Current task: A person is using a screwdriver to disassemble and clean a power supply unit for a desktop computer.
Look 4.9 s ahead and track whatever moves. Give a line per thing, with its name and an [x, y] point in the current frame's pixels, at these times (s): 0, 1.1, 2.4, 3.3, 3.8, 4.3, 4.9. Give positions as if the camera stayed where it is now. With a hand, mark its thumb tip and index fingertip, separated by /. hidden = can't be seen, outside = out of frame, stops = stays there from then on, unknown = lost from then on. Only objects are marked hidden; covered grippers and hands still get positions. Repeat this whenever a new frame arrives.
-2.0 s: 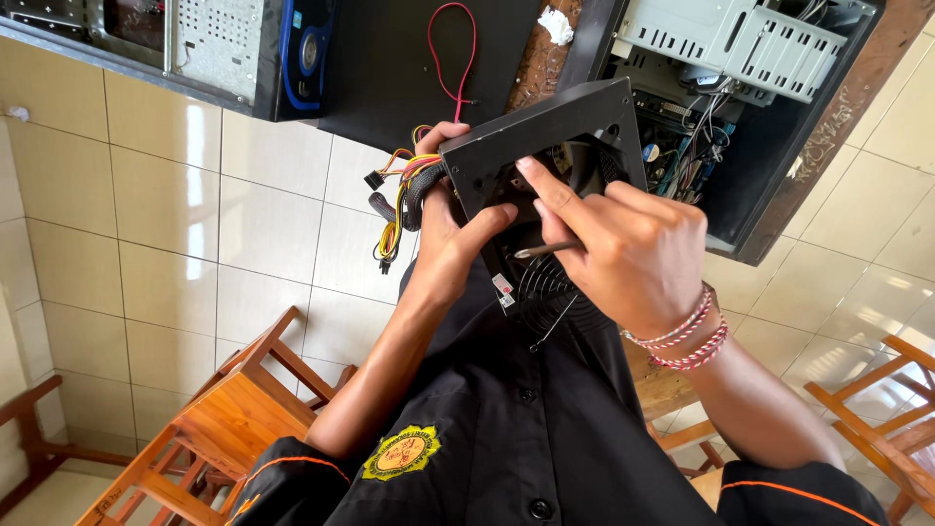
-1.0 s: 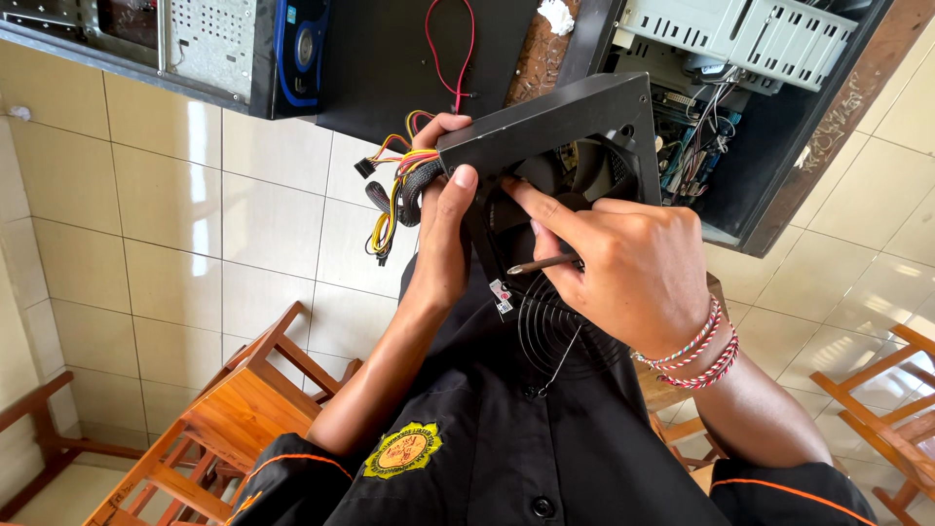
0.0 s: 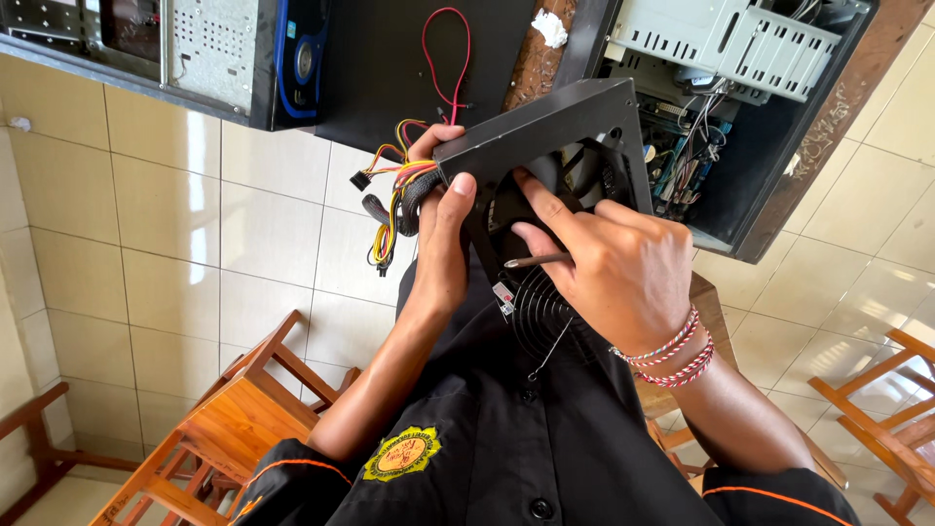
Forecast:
black power supply unit with fan and cables: [546, 193] [544, 187] [541, 190] [590, 175] [586, 176] [566, 159] [462, 148]
dark-handled screwdriver: [549, 259] [553, 240] [558, 231] [598, 218] [623, 232] [825, 234] [808, 186]
round wire fan grille: [558, 313] [556, 302] [555, 297] [593, 285] hidden hidden hidden
left hand: [463, 180]/[459, 136] [466, 178]/[459, 133] [463, 181]/[458, 137] [519, 163]/[508, 122] [511, 151]/[504, 118] [481, 133]/[489, 107] [360, 134]/[382, 96]
right hand: [520, 219]/[522, 179] [529, 192]/[533, 173] [535, 193]/[552, 157] [580, 177]/[590, 158] [597, 188]/[608, 143] [810, 176]/[749, 178] [818, 179]/[829, 162]

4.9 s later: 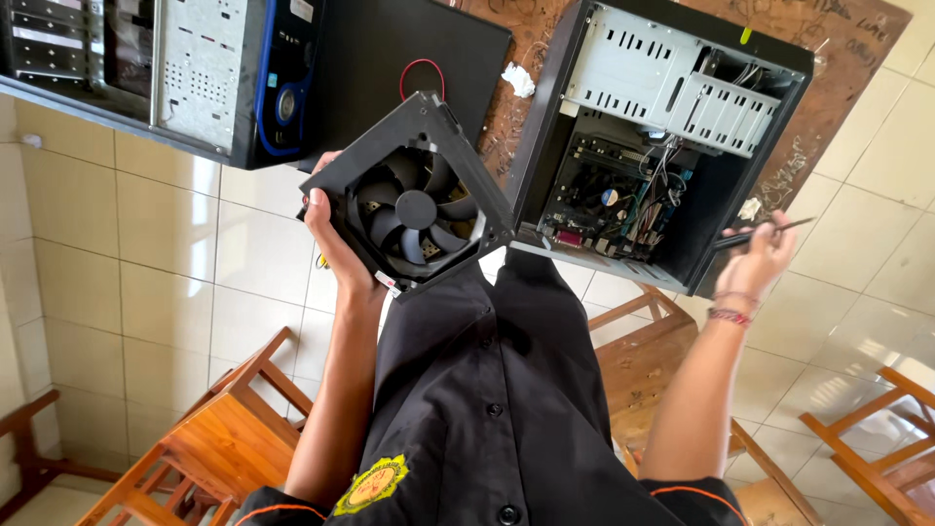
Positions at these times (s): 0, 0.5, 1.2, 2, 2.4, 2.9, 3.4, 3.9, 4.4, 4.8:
black power supply unit with fan and cables: [409, 197] [407, 225] [350, 243] [285, 162] [266, 157] [269, 150] [264, 137] [271, 137] stops
left hand: [310, 186]/[336, 149] [309, 216]/[332, 177] [254, 253]/[271, 210] [185, 148]/[212, 117] [159, 143]/[198, 109] [171, 128]/[201, 98] [169, 105]/[209, 76] [180, 103]/[216, 79] [166, 96]/[209, 71] [159, 94]/[203, 67]
right hand: [768, 226]/[778, 211] [725, 214]/[729, 203] [460, 132]/[449, 124] [452, 121]/[452, 119] [470, 127]/[473, 125] [466, 90]/[473, 76] [170, 107]/[154, 124] [101, 103]/[114, 136] [111, 100]/[118, 124] [131, 131]/[124, 141]

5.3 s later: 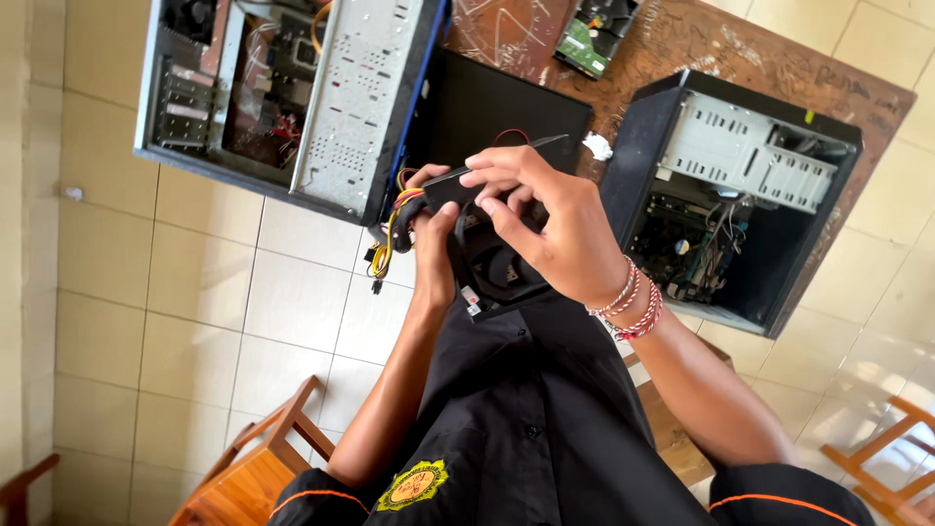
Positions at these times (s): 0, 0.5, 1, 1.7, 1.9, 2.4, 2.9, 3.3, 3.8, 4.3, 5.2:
black power supply unit with fan and cables: [501, 231] [524, 236] [508, 232] [506, 225] [511, 220] [525, 209] [528, 209] [530, 215] [539, 221] [542, 222] [484, 180]
left hand: [453, 202]/[443, 163] [449, 210]/[466, 185] [440, 198]/[462, 185] [434, 190]/[451, 176] [434, 196]/[449, 180] [443, 190]/[452, 165] [441, 191]/[453, 163] [439, 198]/[452, 171] [457, 206]/[461, 184] [468, 211]/[468, 189] [416, 155]/[430, 135]
right hand: [485, 200]/[470, 163] [479, 224]/[482, 236] [469, 210]/[468, 221] [533, 169]/[519, 178] [649, 198]/[638, 199] [608, 279]/[579, 255] [606, 276]/[578, 269] [665, 248]/[634, 249] [608, 235]/[594, 220] [563, 255]/[560, 221] [691, 269]/[675, 253]

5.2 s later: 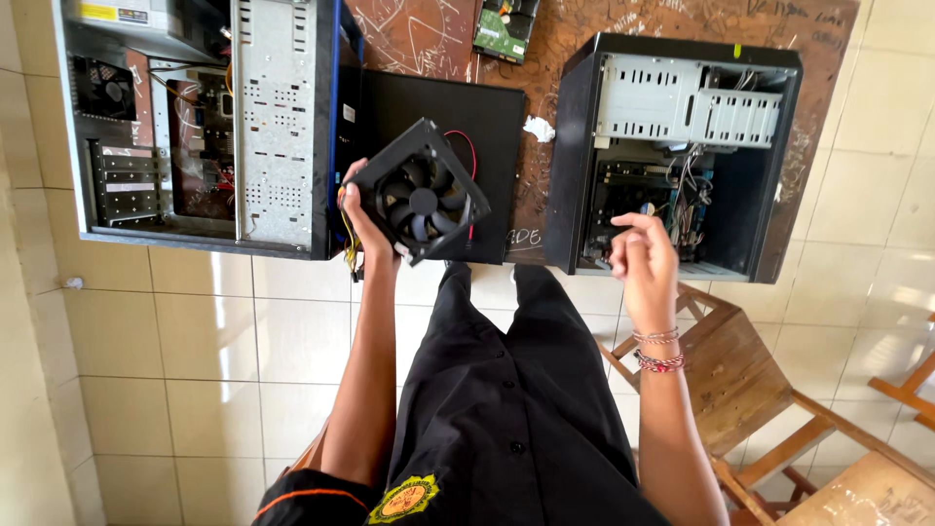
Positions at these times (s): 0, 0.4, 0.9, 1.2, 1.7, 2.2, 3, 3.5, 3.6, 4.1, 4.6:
black power supply unit with fan and cables: [418, 191] [429, 131] [413, 116] [419, 114] [415, 123] stops
dark-handled screwdriver: hidden hidden hidden hidden hidden hidden hidden [780, 216] [789, 209] [702, 200] [723, 235]
left hand: [343, 183]/[357, 160] [375, 148]/[386, 138] [362, 133]/[366, 150] [374, 139]/[379, 156] [373, 138]/[387, 151] [513, 186]/[495, 167] [606, 141]/[589, 135] [573, 224]/[556, 186] [573, 232]/[560, 194] [568, 224]/[552, 191] [612, 171]/[579, 157]
right hand: [633, 236]/[613, 224] [491, 240]/[494, 244] [507, 175]/[507, 172] [497, 162]/[499, 158] [489, 179]/[494, 170] [828, 243]/[824, 231] [717, 217]/[716, 202] [791, 205]/[806, 190] [801, 206]/[820, 184] [707, 196]/[699, 177] [721, 235]/[717, 216]

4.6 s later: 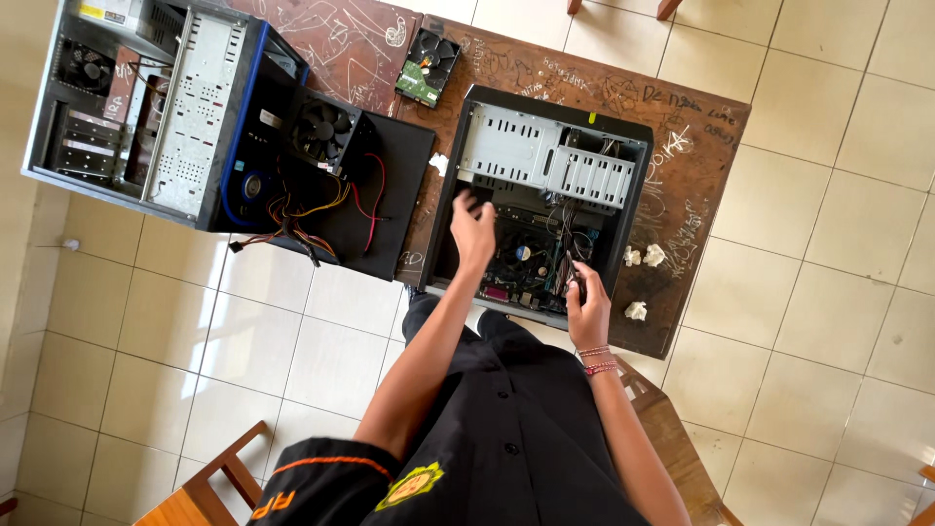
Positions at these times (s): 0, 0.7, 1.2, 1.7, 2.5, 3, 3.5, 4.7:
dark-handled screwdriver: [579, 282] [573, 242] [599, 257] [605, 272] [640, 242] [590, 163] [580, 155] hidden
left hand: [489, 207]/[467, 191] [474, 185]/[461, 195] [465, 172]/[464, 196] [462, 169]/[457, 191] [433, 252]/[428, 228] [431, 257]/[411, 220] [570, 207]/[568, 145] [567, 209]/[573, 161]
right hand: [576, 281]/[574, 263] [565, 244]/[568, 222] [594, 254]/[594, 233] [603, 268]/[604, 249] [625, 247]/[635, 226] [592, 165]/[579, 157] [586, 165]/[577, 157] [561, 157]/[569, 142]

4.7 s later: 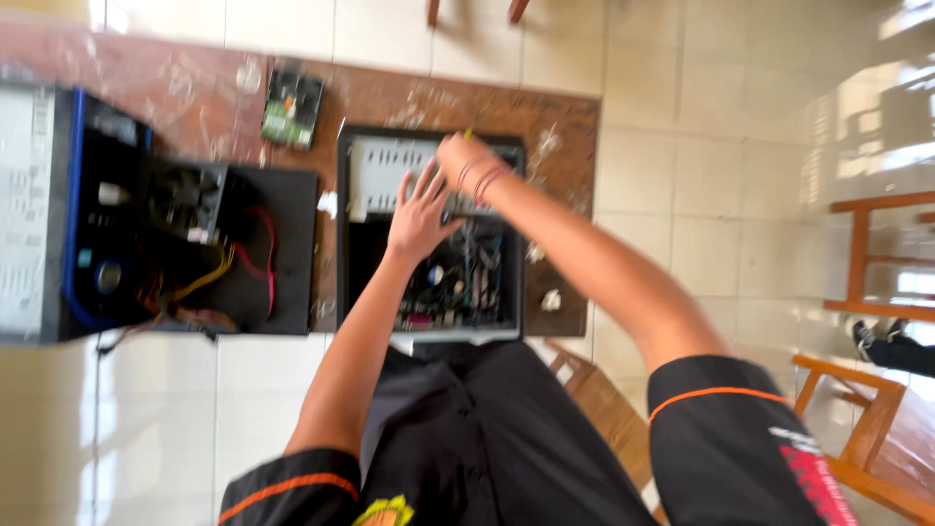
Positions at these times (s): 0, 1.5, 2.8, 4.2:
left hand: [463, 223]/[457, 178] [417, 374]/[420, 384] [445, 238]/[455, 200] [459, 235]/[460, 183]
right hand: [446, 175]/[449, 159] [458, 175]/[458, 176] [465, 178]/[467, 167] [473, 185]/[467, 183]

